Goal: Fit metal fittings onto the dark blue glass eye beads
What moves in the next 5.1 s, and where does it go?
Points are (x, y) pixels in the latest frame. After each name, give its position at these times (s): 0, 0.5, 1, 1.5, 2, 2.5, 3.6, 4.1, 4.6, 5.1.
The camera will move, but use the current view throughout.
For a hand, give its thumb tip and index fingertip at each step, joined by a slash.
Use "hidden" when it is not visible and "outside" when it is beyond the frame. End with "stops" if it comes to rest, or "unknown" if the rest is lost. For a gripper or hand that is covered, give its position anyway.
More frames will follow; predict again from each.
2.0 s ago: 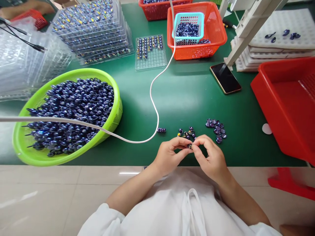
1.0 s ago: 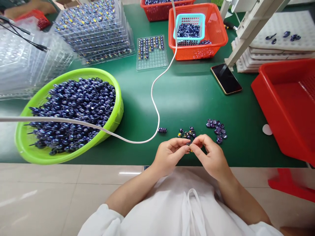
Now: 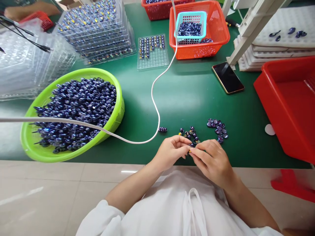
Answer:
dark blue bead assembly with metal fitting: (191, 147) (193, 148) (193, 148) (192, 147) (191, 148) (191, 148) (190, 156) (197, 157) (198, 151) (195, 153)
right hand: (194, 154)/(189, 151) (197, 150)/(197, 152) (195, 147)/(197, 148) (200, 157)/(186, 157) (194, 157)/(189, 157) (194, 156)/(187, 155) (196, 154)/(186, 151) (197, 157)/(194, 155) (201, 152)/(199, 151) (201, 153)/(197, 151)

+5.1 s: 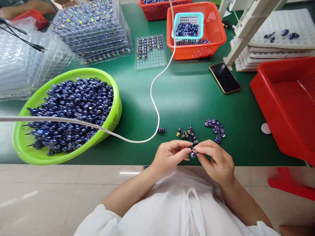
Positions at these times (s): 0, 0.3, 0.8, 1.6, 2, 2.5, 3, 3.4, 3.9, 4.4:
dark blue bead assembly with metal fitting: (193, 153) (192, 152) (191, 152) (193, 151) (193, 152) (199, 157) (193, 149) (190, 148) (194, 148) (205, 145)
dark blue round cap: (218, 139) (218, 139) (218, 139) (218, 139) (218, 139) (218, 139) (217, 139) (217, 139) (202, 142) (212, 139)
left hand: (194, 150)/(193, 146) (193, 150)/(194, 146) (192, 149)/(193, 145) (190, 150)/(192, 145) (191, 151)/(193, 148) (195, 154)/(198, 153) (192, 148)/(193, 145) (191, 146)/(191, 144) (198, 145)/(196, 143) (211, 145)/(207, 143)
right hand: (199, 153)/(195, 151) (199, 152)/(193, 150) (199, 151)/(195, 150) (197, 149)/(195, 149) (196, 150)/(194, 149) (209, 149)/(206, 149) (217, 142)/(216, 139) (218, 142)/(218, 141) (206, 144)/(203, 142) (214, 141)/(213, 138)

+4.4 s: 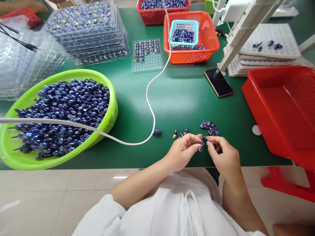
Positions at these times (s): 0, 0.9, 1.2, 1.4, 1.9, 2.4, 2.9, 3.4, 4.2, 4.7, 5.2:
dark blue bead assembly with metal fitting: (200, 147) (183, 150) (184, 150) (187, 150) (188, 151) (186, 155) (188, 149) (188, 157) (185, 157) (141, 153) hidden
dark blue round cap: (207, 140) (186, 147) (185, 147) (186, 147) (187, 148) hidden hidden hidden hidden hidden hidden
left hand: (206, 146)/(202, 145) (184, 147)/(183, 144) (185, 148)/(184, 144) (184, 149)/(186, 144) (186, 152)/(190, 147) (182, 152)/(188, 150) (188, 154)/(190, 144) (189, 152)/(187, 152) (192, 167)/(193, 154) (147, 158)/(148, 148) (91, 119)/(67, 106)
right hand: (209, 142)/(208, 140) (189, 151)/(189, 150) (188, 150)/(188, 145) (189, 149)/(188, 145) (189, 149)/(187, 145) (188, 152)/(185, 149) (191, 149)/(190, 145) (190, 154)/(187, 147) (187, 160)/(182, 158) (180, 164)/(172, 151) (196, 146)/(191, 142)

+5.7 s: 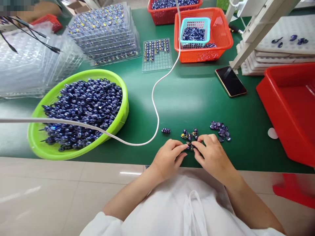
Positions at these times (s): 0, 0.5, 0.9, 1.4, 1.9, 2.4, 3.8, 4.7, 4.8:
dark blue bead assembly with metal fitting: (190, 147) (197, 149) (196, 154) (198, 157) (197, 156) (196, 156) (197, 156) (191, 157) (193, 158)
small dark blue bead piece: hidden hidden hidden hidden hidden (164, 131) (162, 134) (192, 144) (192, 145)
left hand: (184, 152)/(189, 147) (197, 152)/(197, 147) (199, 157)/(195, 153) (198, 165)/(199, 159) (196, 157)/(196, 157) (197, 159)/(194, 158) (161, 135)/(165, 134) (193, 148)/(192, 140) (193, 149)/(192, 142)
right hand: (197, 147)/(192, 145) (200, 150)/(197, 143) (199, 156)/(195, 147) (201, 159)/(197, 148) (199, 157)/(195, 155) (199, 156)/(195, 155) (201, 156)/(201, 160) (195, 160)/(192, 159) (196, 160)/(194, 160)

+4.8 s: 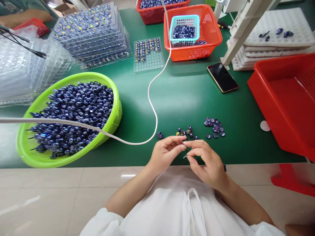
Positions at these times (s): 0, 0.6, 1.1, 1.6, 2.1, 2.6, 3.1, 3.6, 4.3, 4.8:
dark blue bead assembly with metal fitting: (186, 156) (190, 151) (190, 153) (185, 147) (188, 151) (192, 147) (189, 154) (189, 156) (196, 156) (193, 153)
left hand: (187, 146)/(186, 140) (185, 150)/(193, 145) (186, 151)/(194, 144) (186, 144)/(187, 141) (190, 147)/(191, 144) (192, 150)/(195, 143) (192, 148)/(193, 146) (192, 149)/(193, 148) (195, 151)/(195, 146) (191, 152)/(197, 146)
right hand: (191, 157)/(189, 158) (192, 146)/(192, 151) (190, 146)/(192, 149) (194, 149)/(193, 146) (193, 152)/(188, 151) (194, 145)/(197, 148) (200, 150)/(193, 146) (196, 156)/(188, 157) (201, 155)/(197, 152) (199, 153)/(193, 149)

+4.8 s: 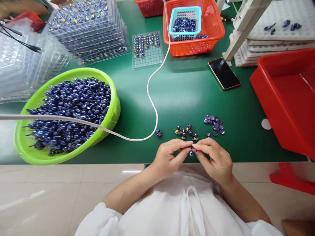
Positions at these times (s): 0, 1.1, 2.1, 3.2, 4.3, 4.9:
dark blue bead assembly with metal fitting: (192, 151) (197, 154) (193, 149) (189, 146) (194, 148) (191, 149)
dark blue round cap: (208, 134) (208, 134) (196, 146) (191, 143) (195, 145) (191, 145)
left hand: (190, 150)/(196, 144) (193, 152)/(202, 149) (191, 148)/(196, 143) (188, 145)/(193, 138) (188, 150)/(199, 141) (190, 148)/(193, 142)
right hand: (198, 151)/(192, 147) (199, 151)/(199, 152) (198, 144)/(197, 142) (194, 147)/(192, 143) (196, 148)/(194, 145) (194, 149)/(192, 144)

